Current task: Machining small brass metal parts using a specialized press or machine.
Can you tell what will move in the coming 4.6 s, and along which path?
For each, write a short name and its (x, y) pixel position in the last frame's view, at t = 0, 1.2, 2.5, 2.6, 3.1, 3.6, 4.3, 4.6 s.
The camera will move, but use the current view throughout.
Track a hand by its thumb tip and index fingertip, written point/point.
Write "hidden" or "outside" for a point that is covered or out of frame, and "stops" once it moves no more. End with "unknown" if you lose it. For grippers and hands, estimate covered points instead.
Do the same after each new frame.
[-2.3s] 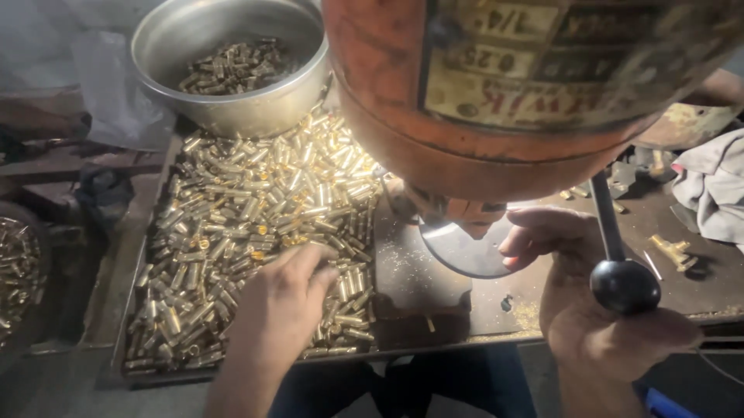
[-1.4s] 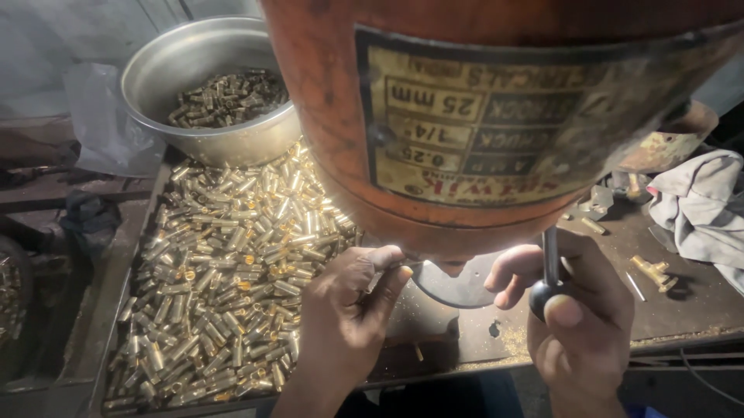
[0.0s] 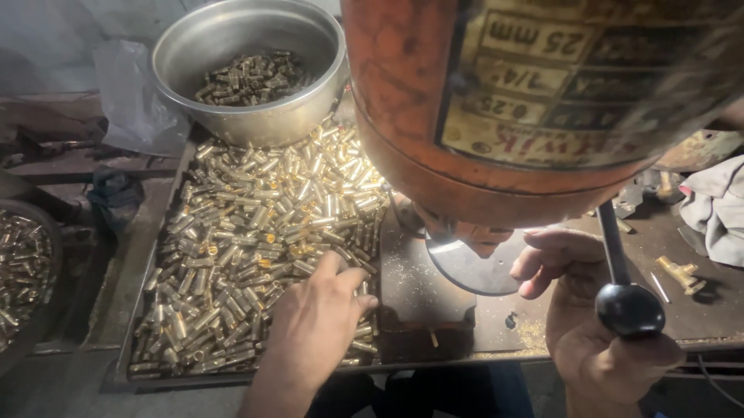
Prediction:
black ball-knob press lever: (629, 309) (578, 292) (620, 310) (619, 310) (620, 309) (591, 300) (580, 292) (618, 304)
small brass sleeve: hidden hidden hidden hidden (401, 245) (427, 244) (428, 245) (369, 240)
left hand: (376, 301)/(362, 281) (425, 252)/(417, 234) (380, 326)/(368, 312) (376, 329)/(360, 317) (394, 258)/(394, 248) (427, 250)/(416, 229) (427, 252)/(419, 233) (358, 243)/(357, 232)
right hand: (680, 360)/(544, 242) (610, 304)/(554, 238) (676, 361)/(542, 236) (677, 363)/(541, 235) (699, 378)/(547, 235) (617, 327)/(547, 242) (580, 295)/(546, 241) (656, 339)/(543, 239)

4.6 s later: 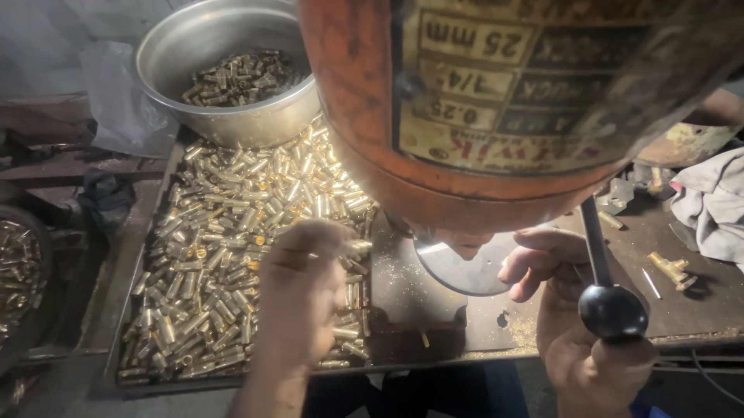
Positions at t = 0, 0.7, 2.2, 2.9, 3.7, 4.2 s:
black ball-knob press lever: (611, 311) (612, 312) (550, 283) (614, 312) (605, 314) (606, 315)
small brass sleeve: hidden hidden hidden hidden (400, 245) (418, 247)
left hand: (347, 249)/(347, 238) (361, 287)/(358, 272) (415, 255)/(406, 242) (347, 256)/(344, 244) (395, 261)/(399, 238) (413, 257)/(409, 238)
right hand: (650, 349)/(536, 243) (659, 367)/(537, 238) (569, 295)/(543, 250) (676, 360)/(537, 236) (667, 360)/(529, 241) (688, 382)/(534, 242)

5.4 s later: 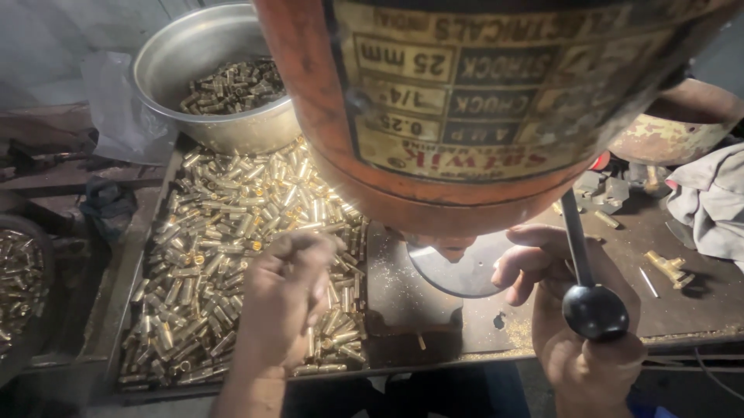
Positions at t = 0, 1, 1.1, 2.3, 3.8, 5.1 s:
black ball-knob press lever: (594, 311) (599, 315) (597, 315) (537, 276) (593, 314) (597, 317)
small brass sleeve: hidden (381, 248) (386, 250) (412, 253) hidden hidden
small brass sleeve: hidden hidden hidden hidden (375, 252) (403, 250)
left hand: (323, 248)/(326, 251) (371, 252)/(370, 229) (377, 255)/(374, 230) (407, 259)/(401, 250) (369, 264)/(375, 242) (400, 259)/(397, 247)
right hand: (645, 360)/(529, 234) (648, 363)/(531, 236) (653, 366)/(530, 238) (550, 291)/(531, 250) (633, 355)/(530, 238) (668, 383)/(527, 239)

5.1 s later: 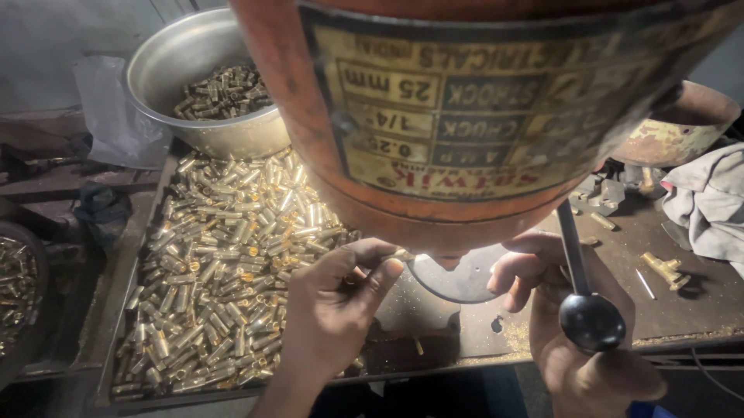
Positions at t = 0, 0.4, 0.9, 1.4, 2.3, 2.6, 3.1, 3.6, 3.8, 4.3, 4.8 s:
black ball-knob press lever: (592, 322) (572, 313) (533, 282) (586, 320) (587, 320) (586, 318) (588, 318) (593, 327) (585, 334) (568, 319) (529, 282)
small brass sleeve: hidden hidden hidden hidden hidden hidden hidden (379, 262) (390, 257) (405, 260) (400, 258)
left hand: (395, 264)/(393, 252) (405, 263)/(398, 253) (403, 264)/(399, 254) (303, 257)/(308, 259) (342, 284)/(336, 269) (345, 292)/(335, 288) (352, 292)/(340, 281) (373, 273)/(378, 257) (381, 272)/(381, 253) (400, 265)/(393, 253) (398, 263)/(391, 261)
right hand: (662, 390)/(523, 243) (612, 342)/(526, 256) (541, 294)/(525, 258) (611, 353)/(525, 244) (637, 371)/(524, 241) (630, 366)/(527, 240) (631, 363)/(524, 248) (725, 366)/(580, 159) (711, 378)/(579, 119) (597, 331)/(557, 126) (501, 284)/(563, 122)

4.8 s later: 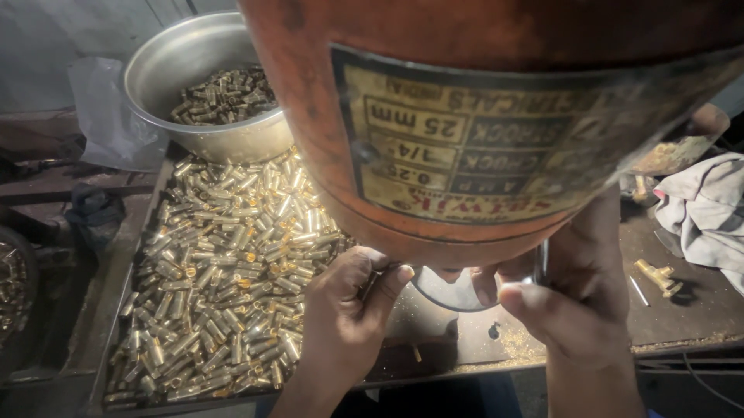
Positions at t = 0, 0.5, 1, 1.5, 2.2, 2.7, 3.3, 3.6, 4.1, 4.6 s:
black ball-knob press lever: (537, 288) (588, 326) (583, 319) (598, 331) (604, 339) (616, 339) (607, 323) (609, 306) (603, 331) (597, 331)
small brass sleeve: hidden hidden hidden hidden hidden hidden hidden hidden (378, 276) (408, 266)
left hand: (403, 268)/(396, 266) (389, 264)/(387, 250) (212, 67)/(217, 66) (307, 236)/(301, 227) (251, 227)/(245, 203) (319, 279)/(313, 256) (360, 306)/(360, 276) (351, 285)/(341, 264) (375, 291)/(376, 260) (405, 273)/(395, 264)
right hand: (509, 291)/(570, 131) (684, 325)/(573, 168) (641, 293)/(529, 287) (672, 344)/(529, 301) (570, 375)/(517, 330) (547, 374)/(514, 336) (502, 371)/(672, 300) (531, 391)/(646, 284) (649, 390)/(627, 309) (670, 354)/(600, 322)

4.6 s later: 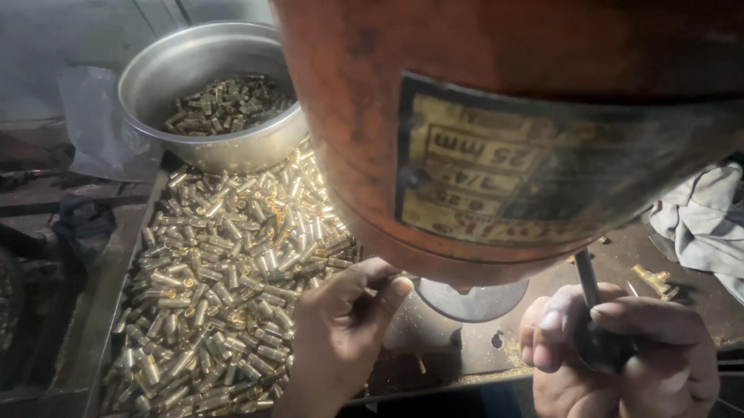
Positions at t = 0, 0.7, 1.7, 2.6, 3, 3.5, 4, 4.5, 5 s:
black ball-knob press lever: (602, 341) (542, 312) (602, 337) (594, 334) (564, 326) (542, 297) (603, 341) (596, 344) (594, 343)
left hand: (404, 284)/(393, 276) (406, 286)/(398, 274) (353, 307)/(351, 286) (393, 286)/(389, 266) (407, 284)/(398, 278) (408, 287)/(395, 281) (313, 278)/(321, 281) (353, 312)/(336, 299) (389, 290)/(383, 269)
right hand: (677, 364)/(604, 332) (560, 323)/(548, 306) (672, 351)/(593, 301) (668, 341)/(541, 319) (595, 331)/(539, 274) (555, 306)/(527, 275) (519, 342)/(502, 322) (560, 293)/(507, 321) (699, 357)/(512, 306)

